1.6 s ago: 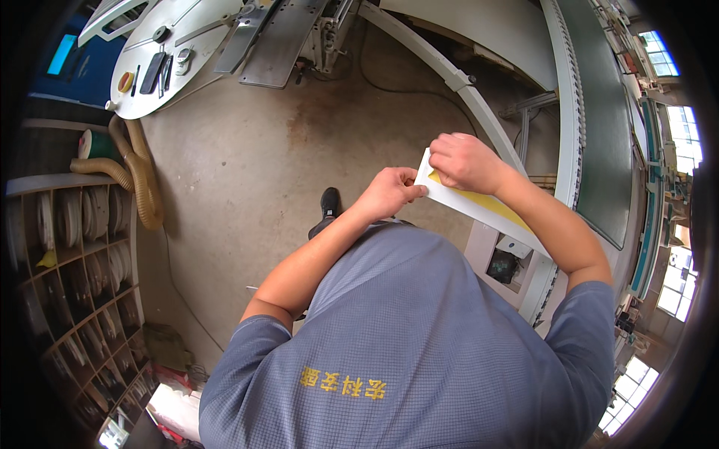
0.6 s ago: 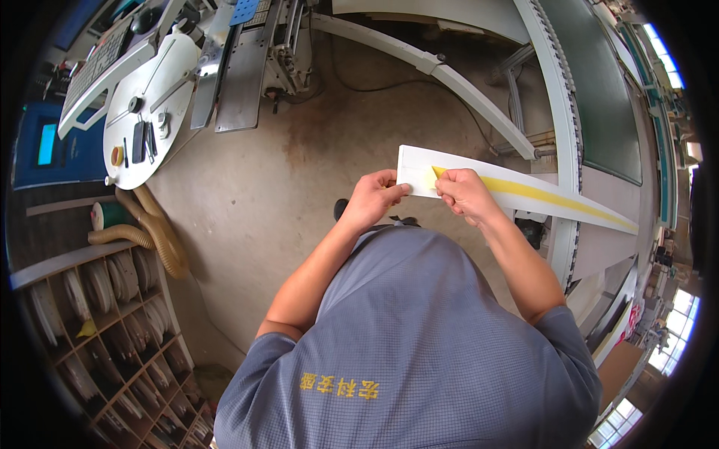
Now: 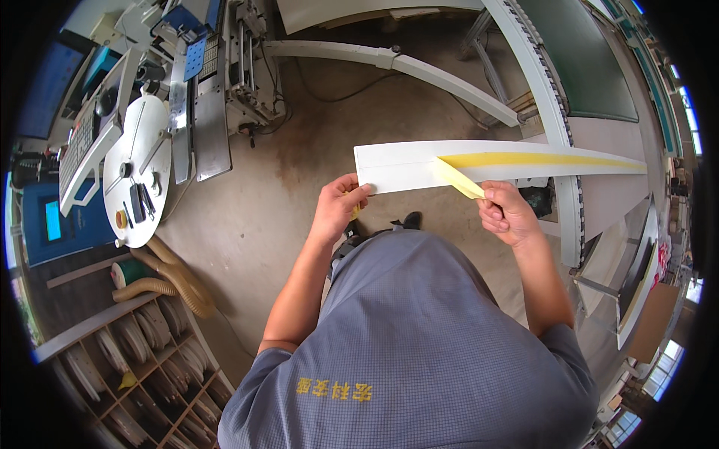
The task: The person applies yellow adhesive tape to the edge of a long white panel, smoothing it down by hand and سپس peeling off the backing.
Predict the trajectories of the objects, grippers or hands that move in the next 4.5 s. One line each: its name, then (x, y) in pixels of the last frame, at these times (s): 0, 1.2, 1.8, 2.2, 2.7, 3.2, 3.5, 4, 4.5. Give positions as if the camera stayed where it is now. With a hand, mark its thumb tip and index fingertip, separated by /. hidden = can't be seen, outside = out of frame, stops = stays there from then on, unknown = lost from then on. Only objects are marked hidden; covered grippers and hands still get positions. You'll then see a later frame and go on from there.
yellow tape strip: (463, 177) (609, 146) (599, 131) (580, 143) (615, 157) (648, 144) (660, 134) (640, 152) (649, 149)
left hand: (368, 186)/(372, 186) (551, 156)/(541, 152) (623, 156)/(617, 149) (581, 154)/(577, 135) (606, 152)/(601, 148) (650, 143)/(646, 140) (673, 153)/(669, 147) (638, 148)/(636, 136) (639, 152)/(635, 151)
right hand: (486, 192)/(491, 204) (657, 150)/(655, 163) (540, 154)/(540, 159) (585, 158)/(581, 158) (629, 166)/(629, 152) (607, 183)/(605, 171) (617, 154)/(613, 152) (645, 157)/(642, 159) (658, 163)/(657, 152)

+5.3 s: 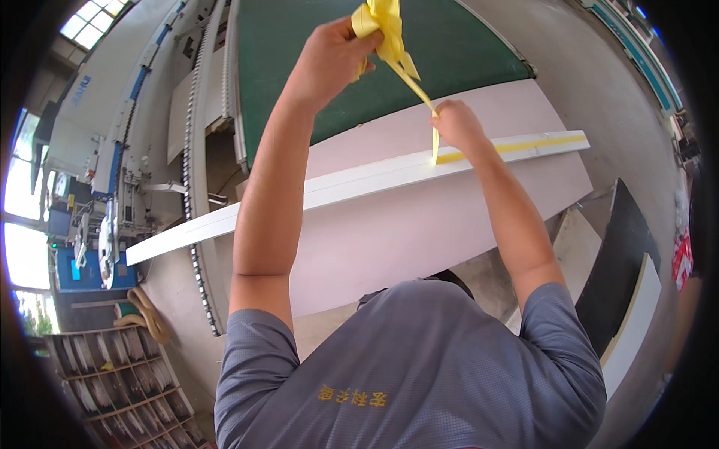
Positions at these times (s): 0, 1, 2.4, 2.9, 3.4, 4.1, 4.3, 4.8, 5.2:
yellow tape strip: (385, 31) (533, 41) (595, 57) (598, 65) (600, 70) (566, 146) (509, 219) (378, 399) (243, 441)
left hand: (380, 36)/(380, 38) (545, 56)/(541, 53) unknown
right hand: (435, 121)/(440, 121) (542, 148)/(534, 136) (529, 160)/(519, 146) (533, 162)/(519, 152) (530, 161)/(516, 150) (572, 100)/(561, 93) (523, 241)/(512, 230) (373, 392)/(348, 386) (242, 420)/(229, 415)

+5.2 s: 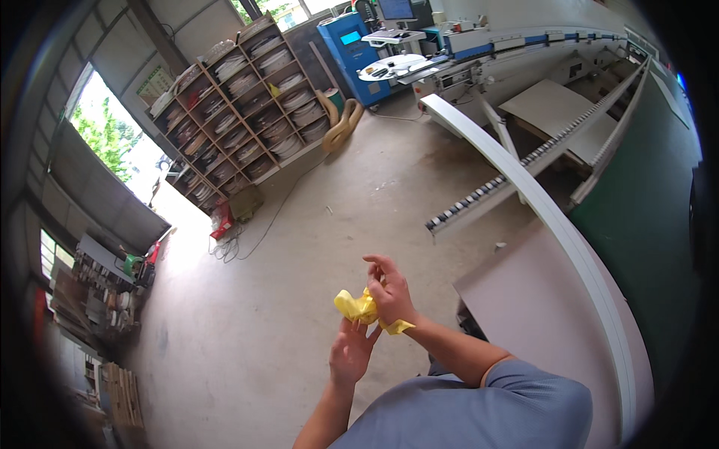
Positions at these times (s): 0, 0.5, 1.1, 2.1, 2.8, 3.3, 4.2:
yellow tape strip: (359, 306) (268, 183) (321, 103) (362, 73) (365, 71) (365, 67) hidden
flat slotted metal plate: hidden hidden hidden hidden hidden (459, 38) (416, 78)
left hand: (332, 333)/(355, 303) (274, 198)/(275, 188) (326, 108)/(335, 108) (364, 78)/(363, 77) (363, 78)/(363, 76) (361, 82)/(364, 80) (417, 75)/(416, 74)
right hand: (368, 287)/(365, 269) (278, 215)/(269, 190) (317, 111)/(322, 98) (377, 77)/(380, 78) (416, 71)/(416, 73) (456, 39)/(462, 48) (411, 75)/(418, 75)

